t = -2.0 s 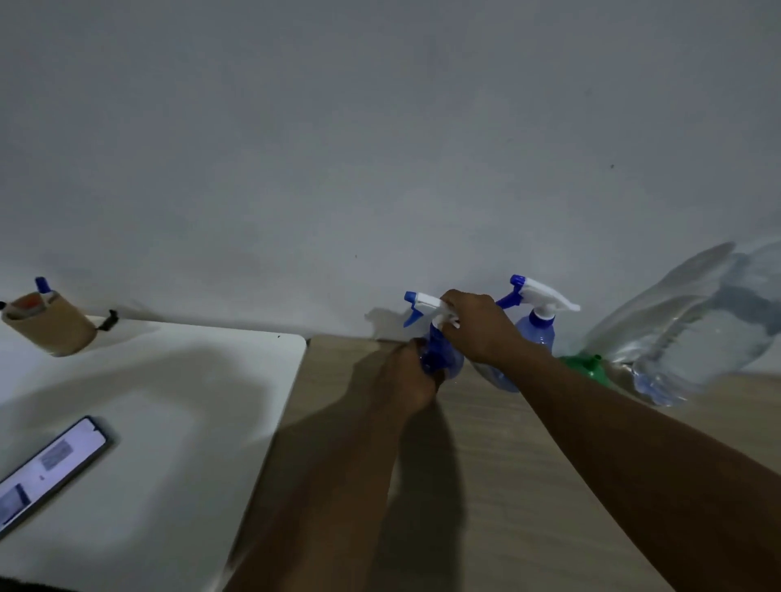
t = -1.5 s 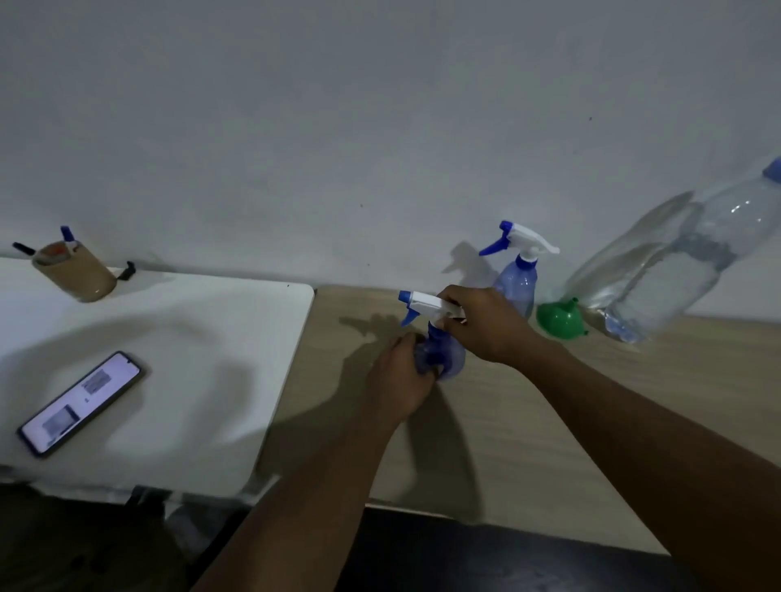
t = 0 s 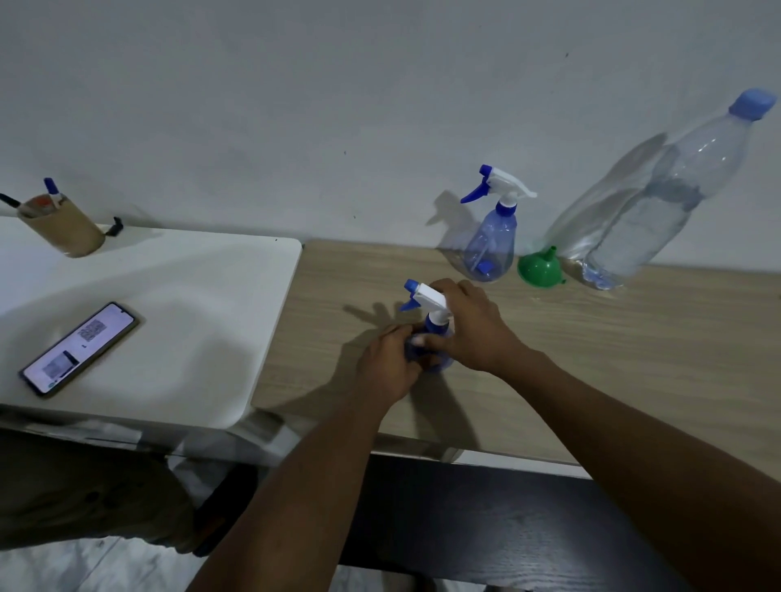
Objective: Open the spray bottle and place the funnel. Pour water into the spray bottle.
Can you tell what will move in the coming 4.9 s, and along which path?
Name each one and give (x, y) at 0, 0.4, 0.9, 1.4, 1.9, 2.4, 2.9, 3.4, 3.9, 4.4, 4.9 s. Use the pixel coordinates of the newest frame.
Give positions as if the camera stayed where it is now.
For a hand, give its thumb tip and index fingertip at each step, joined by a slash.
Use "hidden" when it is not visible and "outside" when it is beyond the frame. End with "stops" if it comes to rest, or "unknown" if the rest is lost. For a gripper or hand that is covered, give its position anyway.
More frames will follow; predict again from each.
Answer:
round dark blue spray bottle: (430, 349) (430, 348) (446, 344) (469, 344) (470, 344) (468, 341) (468, 343) (468, 341) (465, 350) (468, 346) (479, 345)
white and blue spray nozzle with tube: (427, 299) (426, 301) (467, 277) (575, 271) (513, 374) stops
green funnel: (541, 269) (541, 269) (541, 269) (541, 269) (541, 269) (535, 263) (552, 315) (506, 266) (483, 304) (492, 305) (493, 308)
left hand: (423, 359)/(421, 330) (429, 361)/(425, 331) (446, 359)/(435, 329) (478, 362)/(462, 334) (477, 360)/(458, 331) (471, 354)/(453, 327) (473, 357)/(454, 326) (476, 358)/(458, 329) (476, 359)/(461, 330) (465, 361)/(446, 322) (552, 391)/(528, 398)
right hand: (419, 340)/(429, 295) (432, 331)/(429, 295) (459, 294)/(463, 275) (567, 287)/(575, 275) (525, 392)/(522, 358) (528, 269)/(551, 239) (542, 321)/(553, 283) (499, 269)/(523, 256) (475, 337)/(502, 294) (481, 354)/(520, 282) (653, 271)/(667, 256)

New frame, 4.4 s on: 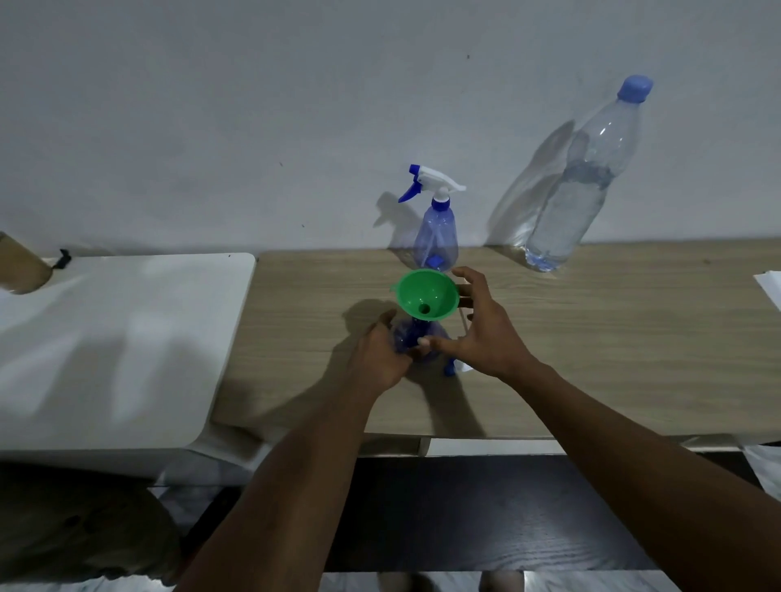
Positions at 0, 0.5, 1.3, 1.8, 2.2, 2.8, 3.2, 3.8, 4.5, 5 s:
large clear water bottle: (582, 183) (582, 183) (586, 196) (609, 244) (602, 281) (603, 281) (604, 279) (596, 276) (593, 273) (579, 275)
blue bottle cap: (635, 89) (635, 89) (632, 93) (690, 130) (684, 179) (687, 171) (680, 172) (670, 301) (640, 361) (640, 361)
left hand: (415, 353)/(396, 318) (490, 371)/(469, 379) (633, 175)/(573, 141) (670, 217)/(595, 179) (675, 272)/(586, 213) (670, 266)/(593, 217) (665, 269)/(595, 220) (676, 275)/(598, 224) (675, 272)/(596, 231) (462, 196)/(461, 202)
right hand: (421, 343)/(452, 271) (562, 248)/(577, 233) (621, 103)/(625, 94) (669, 133)/(672, 124) (652, 173)/(672, 168) (656, 181)/(705, 168) (656, 188)/(677, 171) (660, 316)/(664, 300) (630, 318)/(614, 261) (579, 288)/(585, 256)

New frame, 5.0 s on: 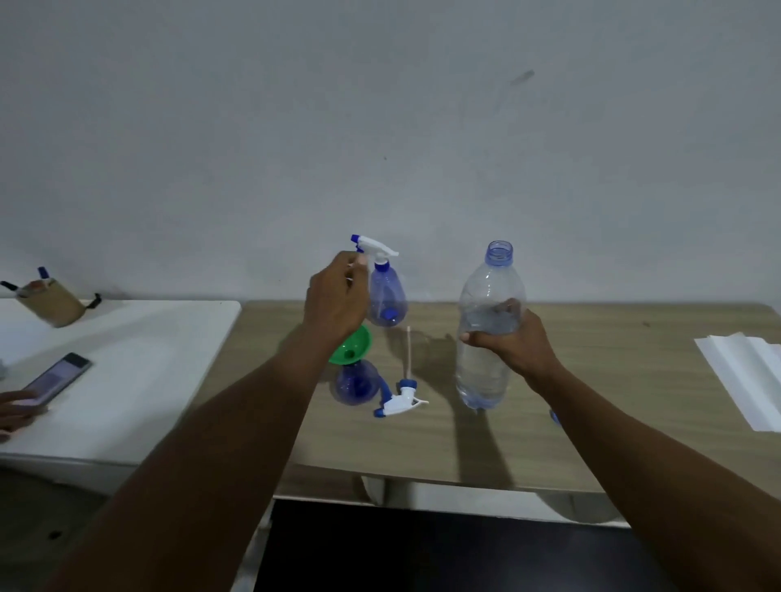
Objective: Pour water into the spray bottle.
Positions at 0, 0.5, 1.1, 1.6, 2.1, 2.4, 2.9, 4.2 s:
large clear water bottle: (488, 330) (467, 338) (449, 357) (446, 354) (445, 351) (446, 349) (451, 354) (470, 312)
left hand: (356, 263)/(364, 266) (339, 390)/(328, 359) (352, 395)/(352, 375) (356, 393)/(354, 369) stops
right hand: (464, 340)/(480, 313) (445, 359)/(456, 318) (436, 382)/(445, 340) (439, 373)/(443, 331) (447, 367)/(449, 332) (448, 365)/(449, 329) (438, 376)/(448, 338) (404, 368)/(454, 367)

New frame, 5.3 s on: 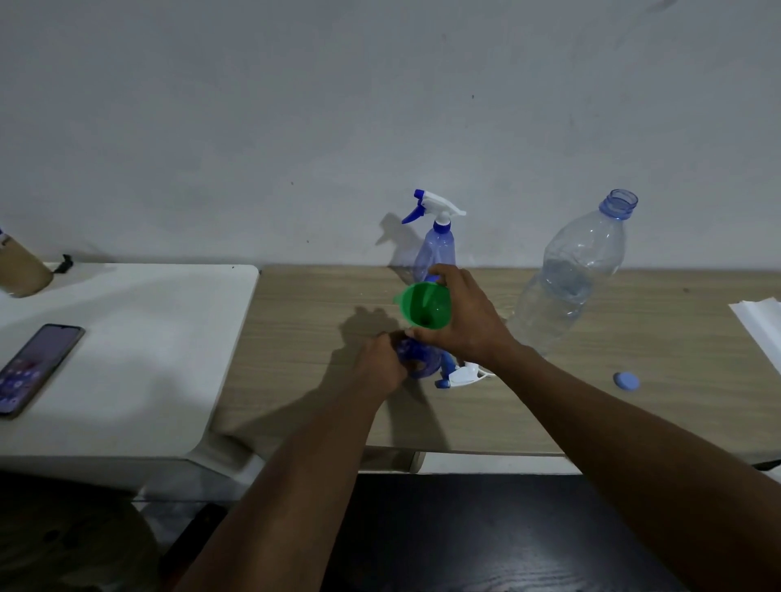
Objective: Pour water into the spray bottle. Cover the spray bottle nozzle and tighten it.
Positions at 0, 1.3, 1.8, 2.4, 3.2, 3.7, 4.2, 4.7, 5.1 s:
white and blue spray nozzle with tube: (464, 375) (464, 375) (464, 375) (444, 359) (466, 288) (437, 249) (417, 253) (395, 316) (394, 316)
green funnel: (426, 305) (485, 388) (474, 393) stops
left hand: (418, 365)/(408, 342) (420, 365)/(410, 336) (412, 367)/(405, 349) (408, 365)/(395, 335) (412, 367)/(399, 339) (412, 367)/(398, 336) (411, 367)/(400, 337) (401, 369)/(398, 338) (397, 368)/(395, 344)
right hand: (408, 333)/(430, 270) (469, 406)/(498, 383) (462, 383)/(492, 357) (448, 364)/(457, 348) (464, 302)/(475, 291) (436, 276)/(446, 269) (424, 280)/(436, 272) (410, 335)/(410, 320) (406, 337)/(405, 317)

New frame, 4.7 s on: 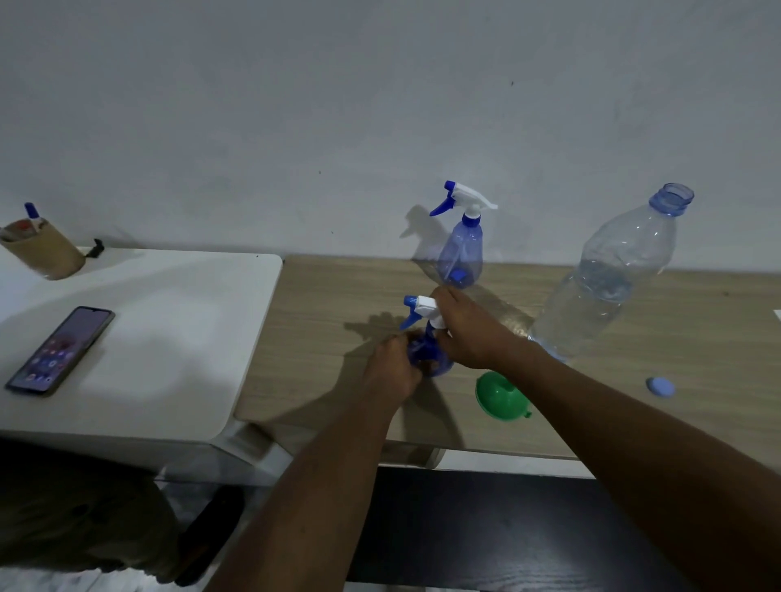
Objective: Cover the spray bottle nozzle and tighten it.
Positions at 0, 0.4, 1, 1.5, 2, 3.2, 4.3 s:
round dark blue spray bottle: (428, 353) (427, 354) (421, 356) (427, 356) (457, 379) (449, 432) (398, 278)
white and blue spray nozzle with tube: (426, 310) (425, 310) (421, 305) (428, 306) (444, 304) (456, 336) (390, 224)
left hand: (425, 365)/(422, 333) (421, 363)/(418, 338) (422, 368)/(420, 346) (422, 368)/(421, 342) (456, 384)/(437, 360) (463, 419)/(453, 416) (408, 295)/(391, 272)
right hand: (437, 330)/(437, 315) (432, 332)/(432, 312) (425, 338)/(436, 309) (432, 329)/(439, 313) (437, 324)/(457, 321) (442, 341)/(434, 346) (397, 231)/(402, 231)

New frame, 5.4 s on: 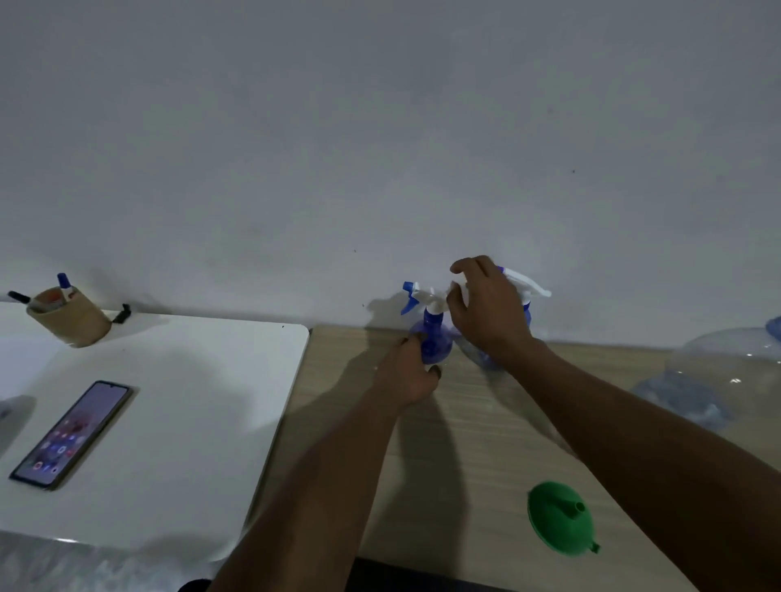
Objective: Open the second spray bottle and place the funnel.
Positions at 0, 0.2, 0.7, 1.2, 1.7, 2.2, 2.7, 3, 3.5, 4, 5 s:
tapered light blue spray bottle: (503, 336) (503, 336) (507, 345) (498, 435) (491, 453) (494, 458) stops
left hand: (437, 372)/(433, 345) (466, 372)/(457, 351) (520, 370)/(501, 332) (526, 448)/(488, 408) (511, 469)/(477, 433) (523, 477)/(481, 440) (517, 471)/(481, 449) (516, 478)/(478, 444) (509, 476)/(478, 444) (522, 479)/(480, 448) (519, 482)/(479, 444)
right hand: (455, 283)/(455, 266) (502, 274)/(510, 254) (512, 318)/(532, 301) (494, 400)/(503, 374) (489, 425)/(496, 400) (486, 432)/(504, 403) (501, 444)/(494, 415) (494, 436)/(492, 407) (490, 445)/(497, 391) (502, 443)/(502, 398) (501, 449)/(495, 392)

